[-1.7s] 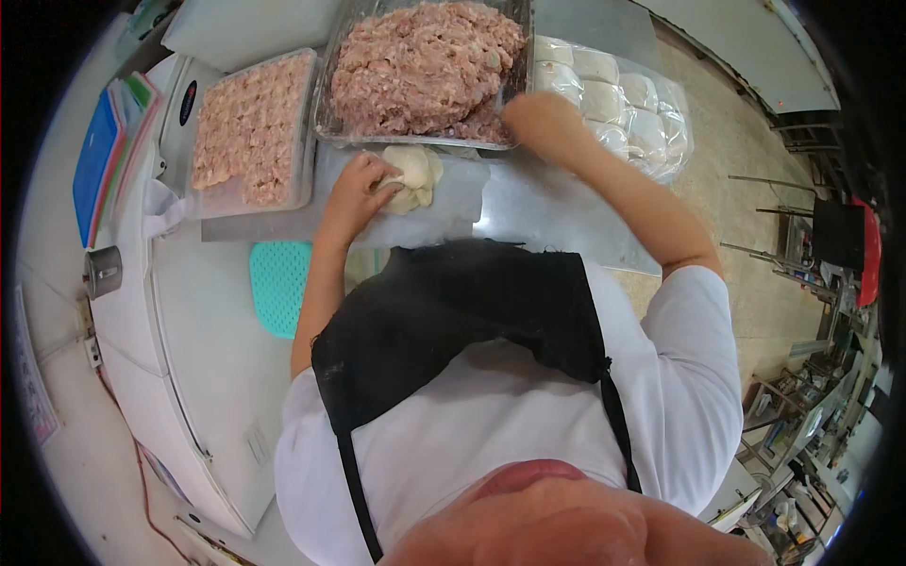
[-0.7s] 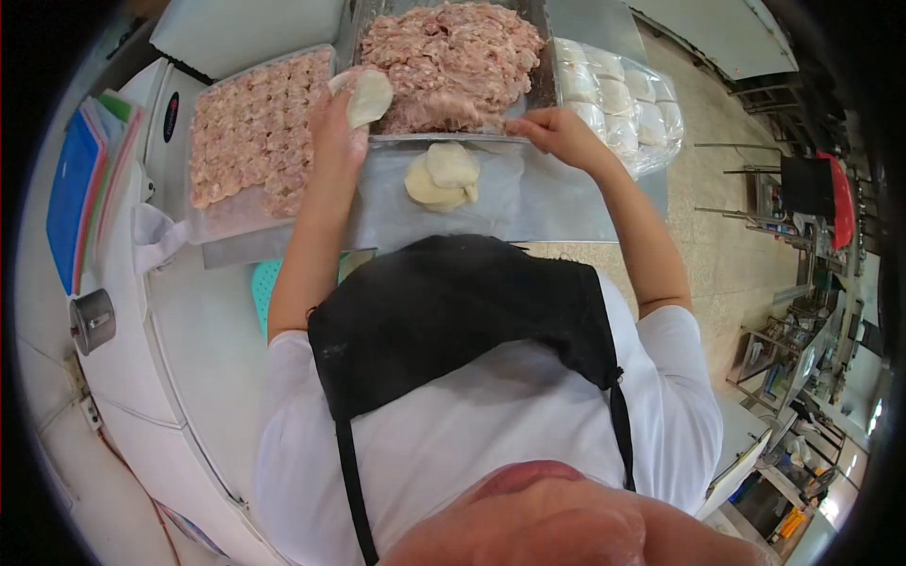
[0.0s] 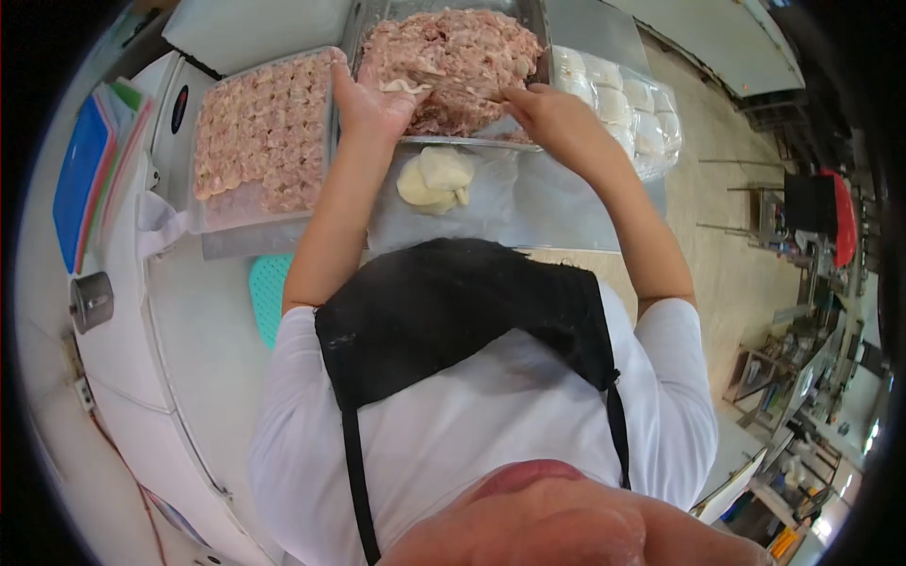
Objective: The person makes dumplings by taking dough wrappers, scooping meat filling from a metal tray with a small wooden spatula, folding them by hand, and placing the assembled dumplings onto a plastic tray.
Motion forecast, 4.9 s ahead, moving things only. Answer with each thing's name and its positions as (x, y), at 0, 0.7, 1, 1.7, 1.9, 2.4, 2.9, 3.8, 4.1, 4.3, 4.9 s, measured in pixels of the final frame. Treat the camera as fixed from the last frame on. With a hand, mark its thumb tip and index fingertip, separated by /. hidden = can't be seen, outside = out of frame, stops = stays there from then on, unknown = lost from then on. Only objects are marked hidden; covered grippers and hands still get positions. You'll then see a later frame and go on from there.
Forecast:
small wooden spatula: (464, 89) (504, 91) (489, 87) (475, 119) (474, 109) (289, 212) (433, 203) (385, 210) (388, 203) (394, 201) (538, 123)
round dough wrapper / dumpling: (401, 81) (462, 78) (449, 91) (430, 118) (389, 128) (245, 219) (225, 204) (230, 209) (212, 198) (212, 198) hidden
left hand: (338, 51)/(393, 40) (471, 95)/(470, 47) (460, 111)/(449, 85) (460, 135)/(451, 83) (417, 142)/(404, 100) (278, 221)/(259, 180) (241, 209)/(222, 173) (237, 212)/(240, 173) (217, 204)/(207, 167) (232, 197)/(221, 157) (271, 196)/(275, 161)
right hand: (507, 110)/(505, 95) (550, 104)/(534, 103) (535, 94)/(524, 82) (533, 140)/(520, 127) (533, 130)/(522, 113) (341, 224)/(345, 200) (464, 244)/(459, 235) (424, 252)/(422, 243) (427, 246)/(423, 237) (428, 250)/(429, 236) (577, 116)/(600, 120)

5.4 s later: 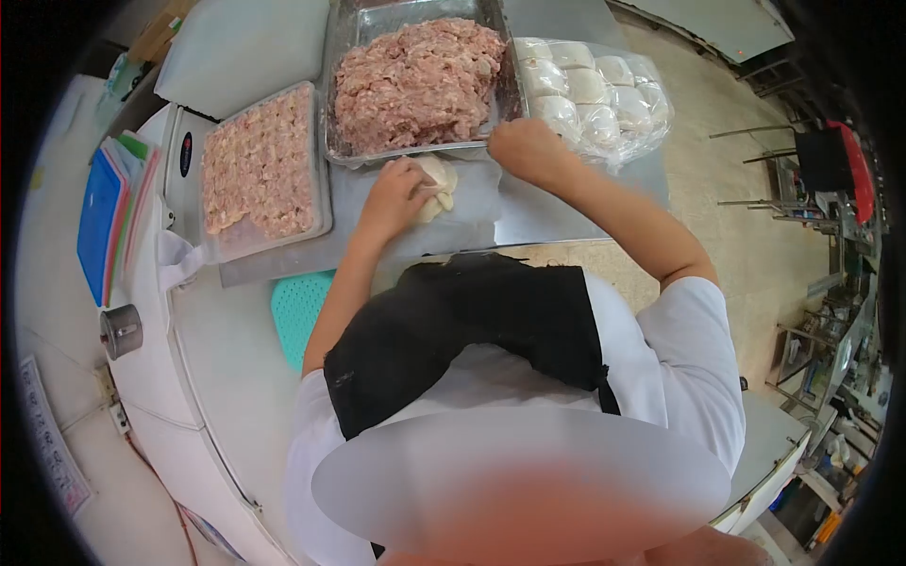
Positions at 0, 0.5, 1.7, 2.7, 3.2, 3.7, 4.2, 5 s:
small wooden spatula: (467, 144) (496, 122) (405, 83) (423, 79) (422, 98) (435, 121) (360, 158) (360, 172)
round dough wrapper / dumpling: (432, 174) (417, 171) (376, 84) (376, 83) (386, 107) (393, 125) (311, 171) (249, 231)
left hand: (428, 191)/(430, 178) (392, 159)/(395, 157) (331, 69)/(367, 51) (404, 93)/(392, 45) (414, 108)/(403, 100) (423, 142)/(412, 110) (349, 183)/(335, 149) (251, 239)/(241, 200)
right hand: (509, 145)/(513, 146) (526, 119)/(532, 121) (429, 96)/(429, 91) (483, 84)/(478, 83) (477, 102)/(468, 91) (492, 111)/(481, 100) (418, 155)/(412, 136) (399, 213)/(400, 198)

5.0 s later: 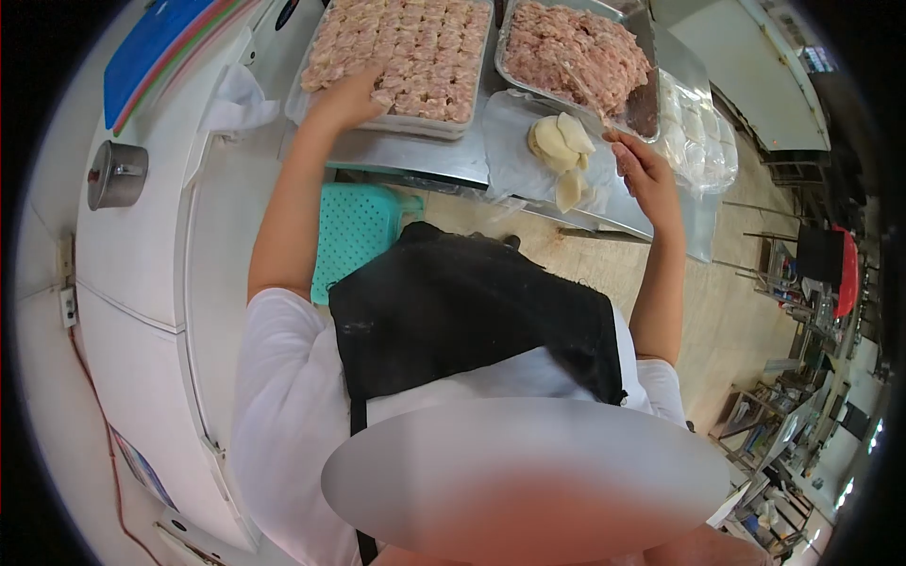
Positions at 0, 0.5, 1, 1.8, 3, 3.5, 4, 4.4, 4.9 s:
small wooden spatula: (587, 99) (646, 118) (654, 124) (646, 125) (616, 113) (629, 65) (624, 121) (645, 84) (668, 56)
round dough wrapper / dumpling: hidden hidden hidden (596, 130) (570, 79) (601, 63) (559, 44) (611, 59) (642, 46)
left hand: (374, 105)/(381, 62) (478, 97)/(492, 60) (585, 187)/(594, 180) (590, 151)/(599, 135) (549, 54)/(558, 53) (584, 30)/(594, 37) (523, 20)/(551, 21) (584, 24)/(606, 34) (657, 57)/(634, 16)
right hand: (616, 147)/(606, 138) (677, 132)/(686, 134) (680, 129)/(681, 132) (665, 132)/(669, 134) (630, 120)/(641, 125) (649, 87)/(639, 84) (645, 130)/(646, 132) (673, 107)/(666, 96) (700, 87)/(684, 87)

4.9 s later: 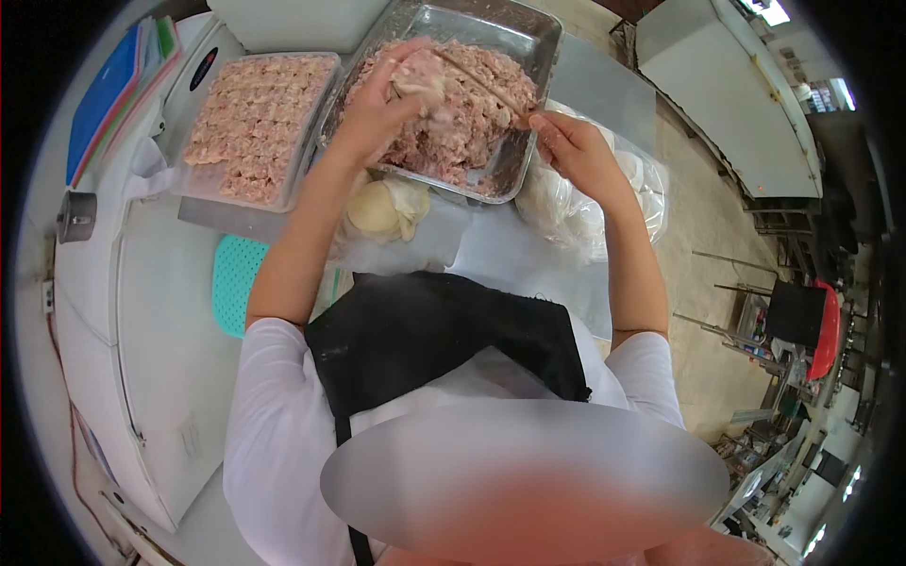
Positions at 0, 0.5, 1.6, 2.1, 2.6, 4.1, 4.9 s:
small wooden spatula: (484, 85) (462, 123) (320, 149) (347, 188) (382, 193) (463, 166) (471, 175)
round dough wrapper / dumpling: (420, 85) (421, 116) (277, 164) (198, 166) (216, 157) hidden hidden
left hand: (434, 96)/(421, 44) (440, 133)/(439, 109) (297, 191)/(300, 153) (201, 182)/(199, 150) (226, 167)/(215, 131) (387, 204)/(387, 185) (410, 212)/(413, 206)
right hand: (534, 121)/(524, 124) (516, 136)/(510, 123) (377, 179)/(382, 157) (367, 233)/(377, 220) (392, 246)/(396, 235) (488, 178)/(494, 179) (498, 181)/(509, 189)

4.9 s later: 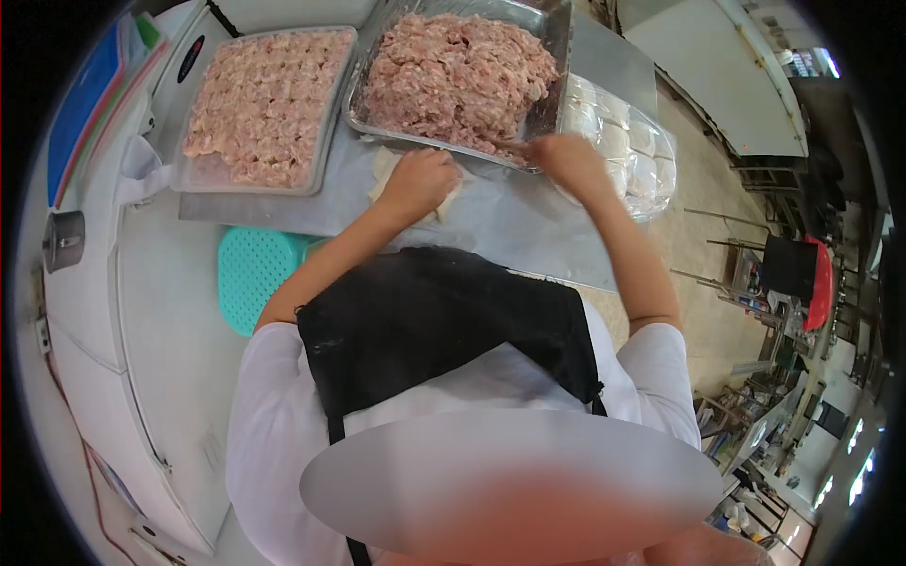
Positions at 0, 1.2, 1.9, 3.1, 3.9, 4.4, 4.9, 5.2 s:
small wooden spatula: (510, 146) (493, 25) (482, 85) (494, 104) (504, 110) (530, 101) (378, 128) (279, 142)
round dough wrapper / dumpling: (442, 181) (438, 34) (422, 73) (443, 97) (453, 104) (425, 98) (334, 119) (263, 142)
left hand: (452, 184)/(453, 179) (398, 15)/(422, 7) (378, 28)/(424, 25) (464, 112)/(451, 84) (476, 127)/(464, 82) (441, 114)/(434, 65) (358, 153)/(351, 107) (273, 168)/(265, 133)
right hand: (538, 152)/(546, 158) (510, 62)/(489, 64) (518, 121)/(517, 103) (537, 117)/(528, 105) (554, 127)/(543, 112) (575, 130)/(569, 119) (457, 150)/(458, 128) (341, 166)/(347, 141)

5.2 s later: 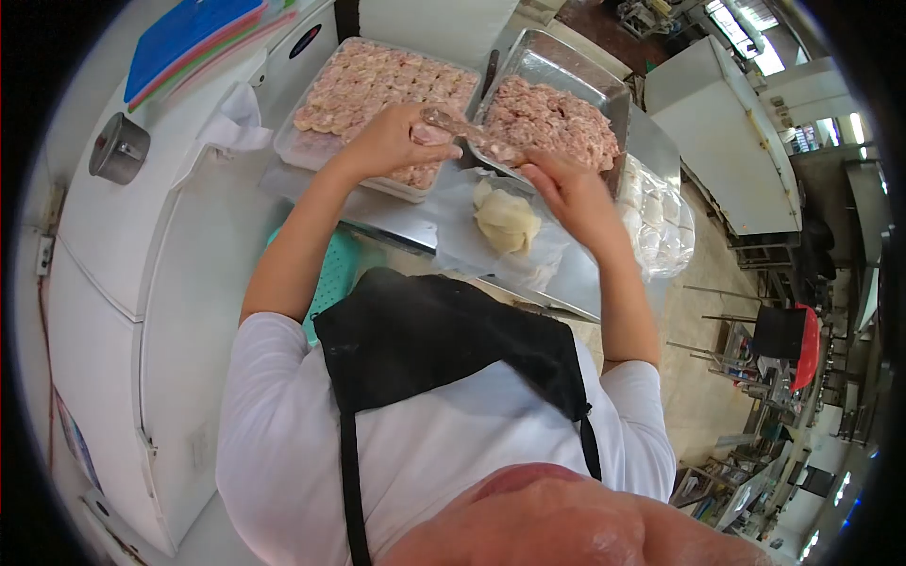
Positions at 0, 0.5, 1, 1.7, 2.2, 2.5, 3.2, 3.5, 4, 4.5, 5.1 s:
small wooden spatula: (476, 136) (541, 188) (552, 186) (588, 195) (591, 207) (578, 200) (570, 155) (597, 212) (580, 157) (617, 145) (602, 150)
round dough wrapper / dumpling: (430, 133) (320, 136) (345, 143) hidden hidden hidden hidden hidden hidden hidden hidden
round dough wrapper / dumpling: hidden hidden hidden (509, 210) (503, 213) (494, 178) (535, 131) (500, 112) (548, 132) (577, 134) (547, 144)
left hand: (444, 157)/(435, 127) (323, 150)/(325, 111) (340, 154)/(363, 114) (438, 175)/(443, 150) (499, 204)/(493, 201) (493, 166)/(495, 151) (495, 101)/(534, 111) (463, 83)/(496, 88) (529, 90)/(553, 107) (586, 132)/(582, 113) (562, 155)/(542, 133)
right hand: (531, 172)/(529, 157) (552, 224)/(547, 218) (567, 225)/(560, 220) (609, 213)/(608, 213) (611, 221)/(612, 222) (590, 208)/(597, 213) (600, 186)/(597, 177) (622, 224)/(631, 231) (604, 188)/(602, 180) (643, 175)/(630, 175) (630, 179)/(625, 167)

